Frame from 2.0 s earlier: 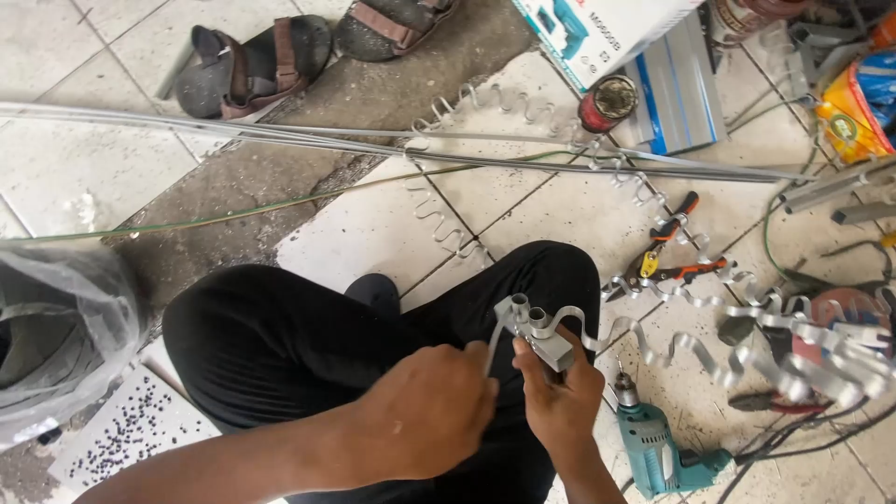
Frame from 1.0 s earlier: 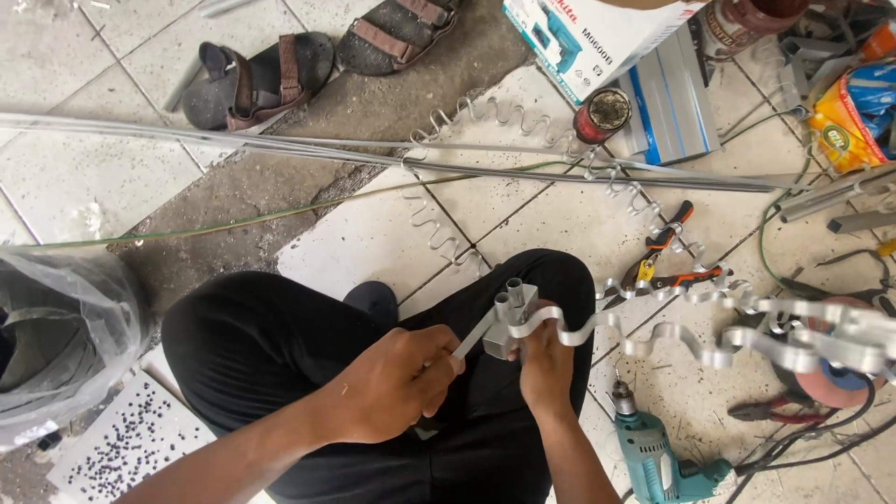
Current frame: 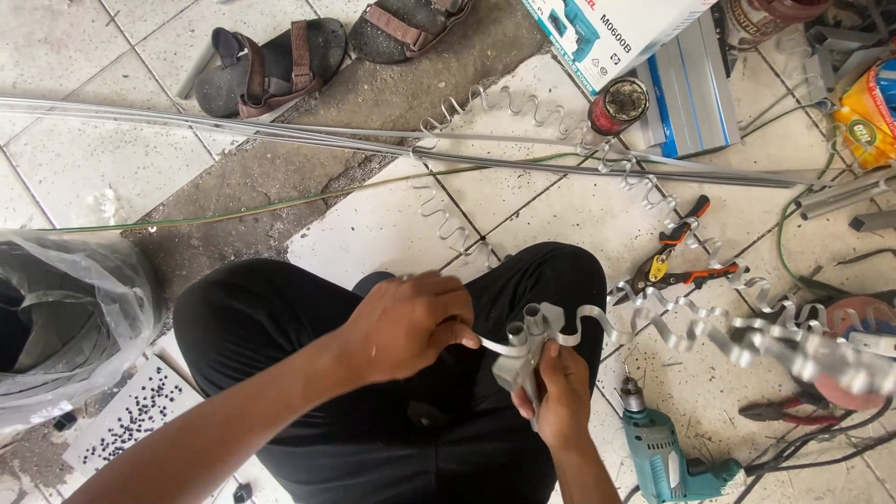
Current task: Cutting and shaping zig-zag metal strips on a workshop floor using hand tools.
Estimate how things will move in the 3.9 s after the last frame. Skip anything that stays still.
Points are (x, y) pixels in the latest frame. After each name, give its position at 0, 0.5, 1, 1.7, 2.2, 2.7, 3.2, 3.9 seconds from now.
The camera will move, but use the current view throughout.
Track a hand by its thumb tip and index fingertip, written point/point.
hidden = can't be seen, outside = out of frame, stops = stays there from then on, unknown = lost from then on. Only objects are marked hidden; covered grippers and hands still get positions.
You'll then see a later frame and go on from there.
long zig-zag metal strip: (742, 336) (754, 307) (759, 295) (760, 308) (760, 323) (772, 316) (769, 331) (751, 306)
metal bending jig with two pins: (526, 347) (536, 369) (558, 341) (521, 368) (518, 358) (509, 321) (503, 325) (500, 301)
left hand: (475, 337)/(455, 327) (506, 338)/(509, 308) (503, 324)/(484, 321) (494, 361)/(462, 362) (492, 351)/(469, 354) (500, 320)/(475, 317) (480, 305)/(477, 296) (466, 342)/(457, 308)
right hand: (556, 344)/(523, 356) (555, 346)/(506, 377) (555, 365)/(565, 341) (535, 378)/(532, 335) (535, 360)/(529, 329) (519, 327)/(518, 312) (515, 327)/(514, 305) (494, 312)/(516, 292)

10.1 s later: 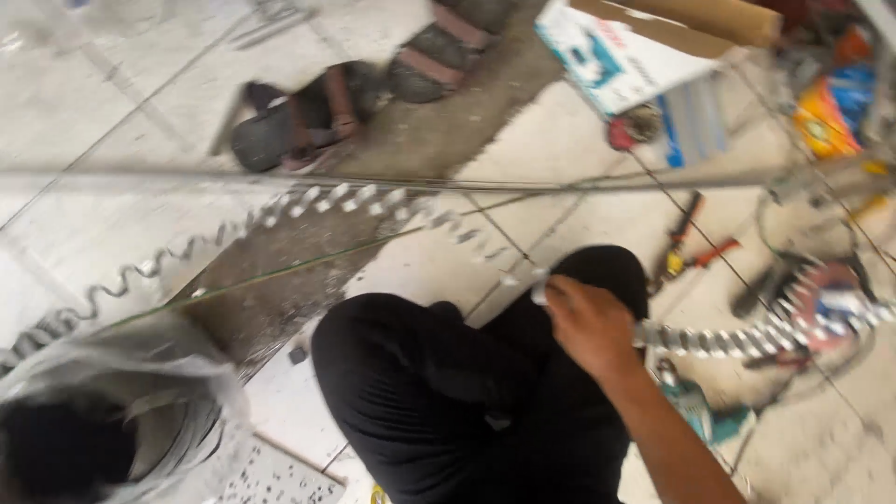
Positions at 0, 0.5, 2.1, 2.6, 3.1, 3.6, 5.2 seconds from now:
long zig-zag metal strip: (539, 287) (559, 326) (598, 374) (577, 358) (565, 361) (564, 369) (651, 419)
right hand: (559, 300)/(551, 288) (513, 324)/(516, 307) (805, 296)/(800, 298) (703, 266)/(685, 276) (692, 245)/(683, 246) (756, 299)/(754, 290) (773, 301)/(752, 280)

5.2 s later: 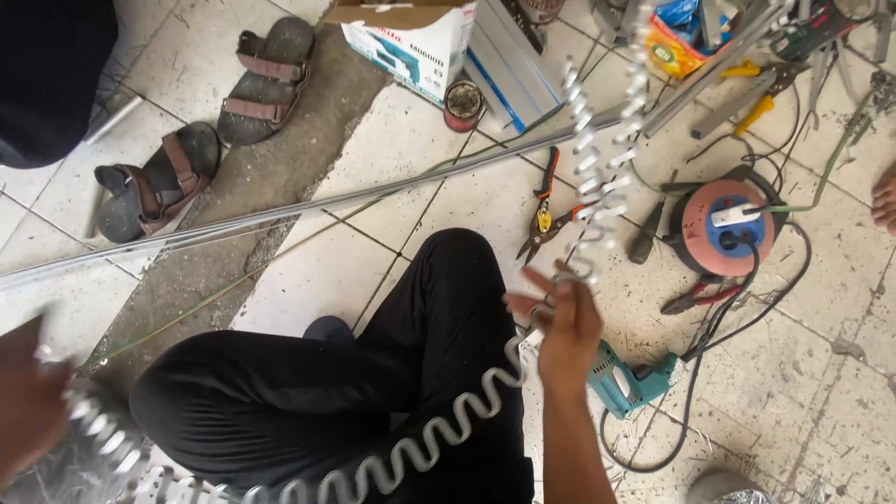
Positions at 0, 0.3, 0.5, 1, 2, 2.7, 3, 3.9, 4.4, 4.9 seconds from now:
long zig-zag metal strip: (434, 437) (451, 423) (443, 375) (396, 345) (411, 385) (354, 348) (342, 348) (343, 338) (342, 350) (373, 330)
left hand: (131, 337)/(103, 286) (492, 211)/(504, 231) (525, 213)/(532, 230) (400, 364)/(386, 348) (445, 340)/(444, 305) (443, 283)/(419, 285) (419, 292)/(414, 293) (391, 242)/(394, 259) (400, 247)/(401, 260) (437, 249)/(432, 257)
right hand: (566, 288)/(557, 267) (478, 358)/(473, 329) (440, 389)/(436, 358) (671, 261)/(604, 218) (575, 248)/(552, 258) (496, 274)/(494, 267) (475, 283)/(472, 280) (429, 244)/(400, 245) (449, 247)/(420, 244) (477, 241)/(447, 251)

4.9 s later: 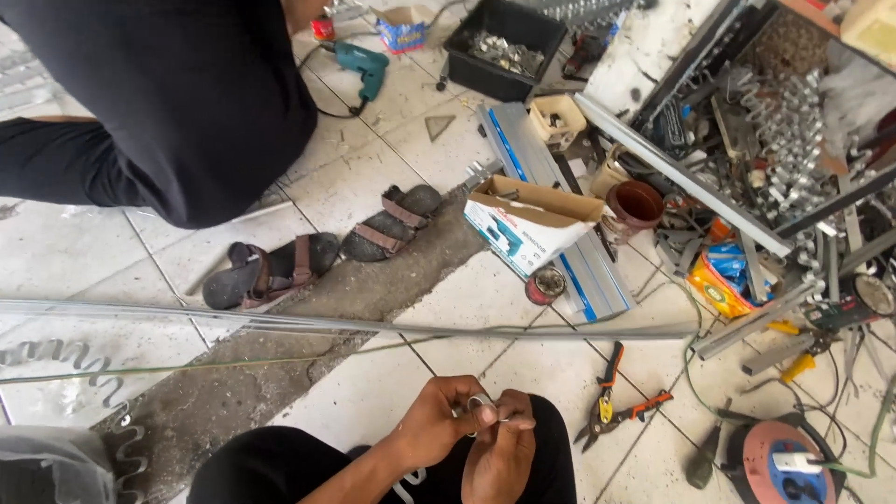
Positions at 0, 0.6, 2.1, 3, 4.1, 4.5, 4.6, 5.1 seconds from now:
long zig-zag metal strip: (413, 479) (433, 478) outside outside (396, 474) (380, 483) (371, 478) (389, 463)
left hand: (497, 412)/(488, 418) (525, 405)/(515, 416) (419, 392)/(415, 414) (468, 477)/(443, 494) (479, 382)/(482, 352) (477, 393)/(474, 384) (477, 393)/(467, 388) (451, 416)/(453, 403)
right hand: (531, 414)/(497, 415) (552, 411)/(519, 413) (433, 375)/(446, 335) (473, 463)/(452, 462) (521, 364)/(503, 366) (507, 365)/(495, 362) (508, 363)/(495, 353) (466, 387)/(464, 386)

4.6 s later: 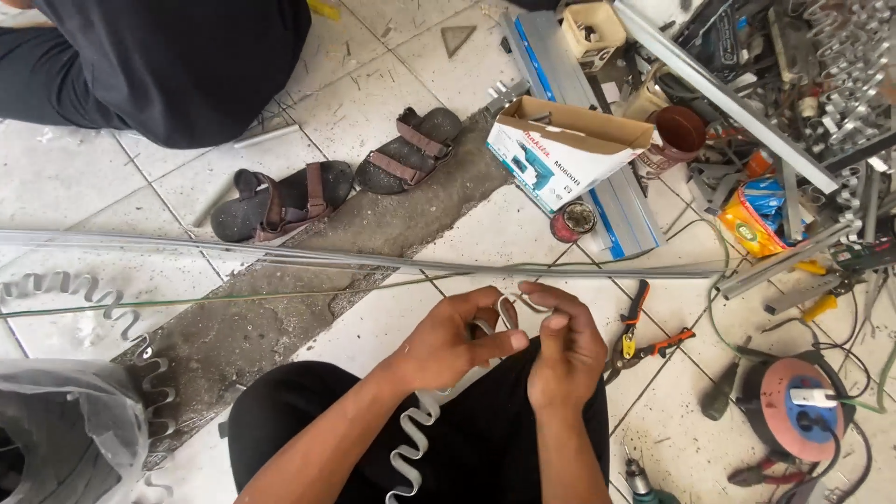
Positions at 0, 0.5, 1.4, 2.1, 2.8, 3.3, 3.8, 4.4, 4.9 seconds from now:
long zig-zag metal strip: (416, 427) (437, 414) (495, 421) (524, 433) (528, 488) (537, 445) (538, 440) (503, 461) outside
left hand: (521, 343)/(509, 338) (495, 367)/(496, 354) (575, 336)/(580, 363) (517, 394)/(531, 438) (585, 363)/(591, 394) (593, 318)/(585, 318) (597, 279)/(587, 288) (558, 335)/(557, 343) (419, 345)/(413, 352)
right hand: (554, 314)/(538, 303) (514, 339)/(512, 337) (596, 347)/(601, 344) (563, 399)/(552, 397) (605, 334)/(585, 344) (624, 291)/(589, 287) (585, 335)/(582, 332) (597, 315)/(569, 281) (403, 423)/(365, 412)

